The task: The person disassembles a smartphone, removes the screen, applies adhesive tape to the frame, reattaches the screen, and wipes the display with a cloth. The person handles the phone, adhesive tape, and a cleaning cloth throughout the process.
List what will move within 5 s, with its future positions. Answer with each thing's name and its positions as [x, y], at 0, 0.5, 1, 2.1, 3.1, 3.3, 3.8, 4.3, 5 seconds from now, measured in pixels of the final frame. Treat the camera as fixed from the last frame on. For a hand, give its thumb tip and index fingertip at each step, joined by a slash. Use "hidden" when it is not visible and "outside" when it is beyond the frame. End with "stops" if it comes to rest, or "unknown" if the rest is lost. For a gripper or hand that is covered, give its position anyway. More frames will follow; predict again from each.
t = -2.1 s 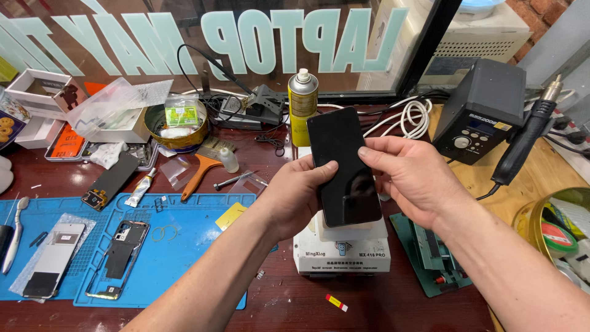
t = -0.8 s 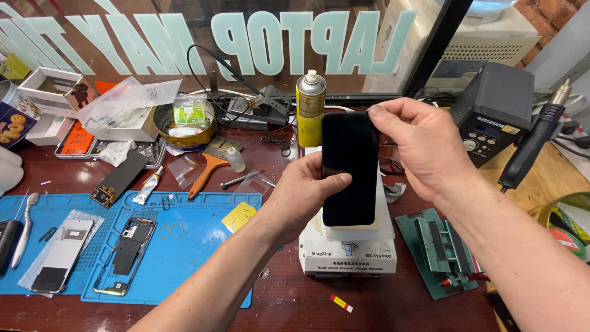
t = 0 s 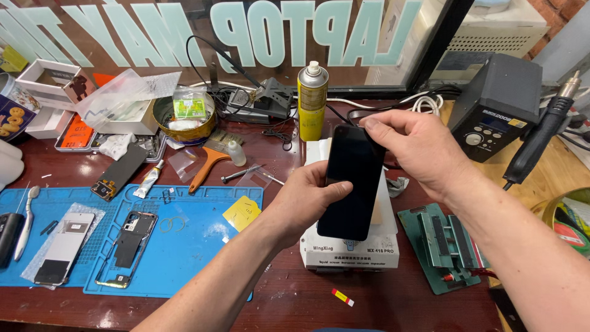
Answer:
phone display panel with black front and silver back: [351, 184] [354, 197] [340, 202] [184, 163] [271, 170] [280, 168] [290, 170] [286, 178] [279, 174]
silver phone midframe with black center pad: hidden hidden hidden [172, 165] [266, 169] [274, 167] [283, 169] [275, 175] [271, 173]
left hand: [351, 185]/[359, 180] [352, 199]/[358, 193] [339, 204]/[347, 195] [154, 155]/[187, 142] [263, 161]/[277, 152] [272, 159]/[285, 150] [280, 162]/[296, 153] [275, 174]/[299, 159] [272, 168]/[291, 152]
right hand: [371, 125]/[361, 128] [371, 142]/[362, 146] [349, 152]/[344, 143] [164, 180]/[204, 125] [265, 137]/[276, 105] [275, 134]/[286, 104] [293, 139]/[300, 102] [310, 127]/[299, 102] [299, 128]/[298, 123]

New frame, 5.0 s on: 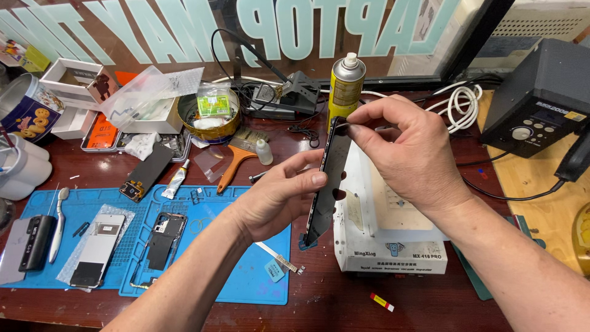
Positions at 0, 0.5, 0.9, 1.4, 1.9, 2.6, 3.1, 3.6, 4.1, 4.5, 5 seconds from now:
phone display panel with black front and silver back: [329, 180] [322, 183] [324, 185] [334, 176] [380, 171] [390, 172] [438, 160] [328, 155] [251, 222] [232, 228] [232, 228]
silver phone midframe with black center pad: [320, 179] [313, 181] [318, 182] [328, 172] [357, 167] [363, 163] [337, 164] [216, 212] [191, 219] [182, 216] [197, 205]
left hand: [323, 175]/[337, 155] [317, 178]/[333, 154] [318, 175]/[329, 156] [328, 167]/[331, 148] [360, 156]/[360, 149] [361, 152]/[359, 146] [312, 140]/[340, 151] [191, 204]/[220, 194] [176, 213]/[201, 211] [172, 208]/[194, 208] [187, 197]/[207, 197]
right hand: [352, 131]/[351, 124] [351, 138]/[351, 125] [336, 160]/[357, 128] [344, 141]/[359, 115] [387, 127]/[395, 107] [385, 121]/[391, 104] [445, 98]/[427, 107] [342, 101]/[304, 122] [266, 187]/[253, 199] [269, 189]/[275, 188] [305, 198]/[306, 192]

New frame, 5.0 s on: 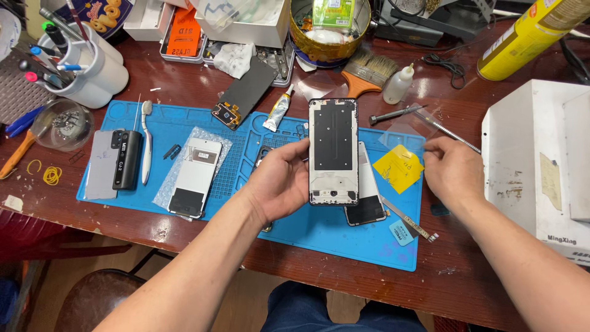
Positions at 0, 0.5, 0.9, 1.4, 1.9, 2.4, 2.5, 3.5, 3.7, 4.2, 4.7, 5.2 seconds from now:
silver phone midframe with black center pad: [334, 152] [336, 150] [340, 151] [340, 151] [379, 143] outside outside outside stops
tiny thin black adhesive strip: hidden hidden hidden hidden [424, 148] outside outside outside outside outside stops
left hand: [308, 138]/[332, 141] [311, 137]/[339, 142] [316, 138]/[341, 143] [314, 138]/[339, 142] [352, 122]/[377, 128] [540, 124]/[555, 133] [551, 135]/[560, 148] outside outside outside outside outside
right hand: [427, 154]/[424, 146] [421, 153]/[421, 142] [415, 149]/[413, 138] [409, 156]/[410, 157] [432, 149]/[433, 153] outside outside outside outside outside outside outside

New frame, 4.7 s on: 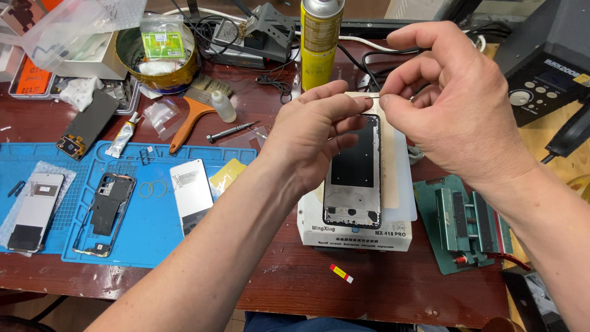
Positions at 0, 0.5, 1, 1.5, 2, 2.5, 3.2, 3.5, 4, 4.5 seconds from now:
tiny thin black adhesive strip: [374, 98] [375, 100] [374, 101] [388, 100] [392, 104] [387, 110] [389, 111] [390, 112] [390, 112] [395, 110]
left hand: [361, 101]/[344, 83] [361, 101]/[344, 84] [362, 102]/[343, 84] [375, 102]/[381, 99] [375, 106]/[381, 104] [373, 111]/[377, 101] [374, 109]/[372, 97] [376, 112]/[370, 99] [372, 113]/[366, 97] [389, 115]/[379, 99]
right hand: [385, 98]/[393, 44] [385, 101]/[395, 42] [385, 104]/[399, 44] [400, 89]/[431, 41] [404, 102]/[412, 53] [406, 108]/[406, 53] [407, 111]/[417, 54] [407, 111]/[417, 54] [410, 112]/[418, 54] [407, 112]/[430, 63]

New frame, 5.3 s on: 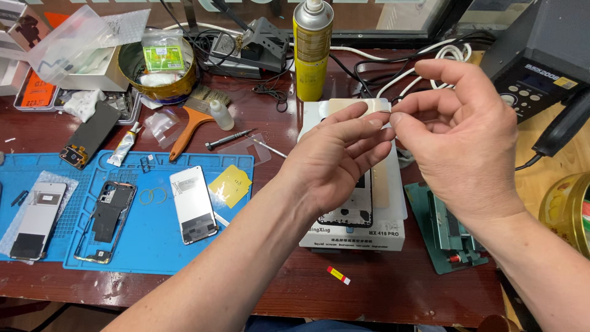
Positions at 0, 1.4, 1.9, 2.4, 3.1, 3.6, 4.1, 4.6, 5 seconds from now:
tiny thin black adhesive strip: [385, 113] [365, 131] [349, 112] [347, 113] [345, 115] [346, 115] [350, 118] hidden hidden
left hand: [376, 121]/[365, 104] [355, 133]/[341, 121] [324, 101]/[311, 84] [328, 101]/[317, 92] [332, 104]/[325, 99] [342, 114]/[315, 94] stops
right hand: [400, 114]/[417, 70] [376, 134]/[385, 88] [360, 112]/[359, 71] [359, 115]/[352, 73] [356, 116]/[351, 75] [357, 116]/[352, 78] [360, 110]/[353, 85] [358, 111]/[351, 85] [360, 115]/[352, 88]

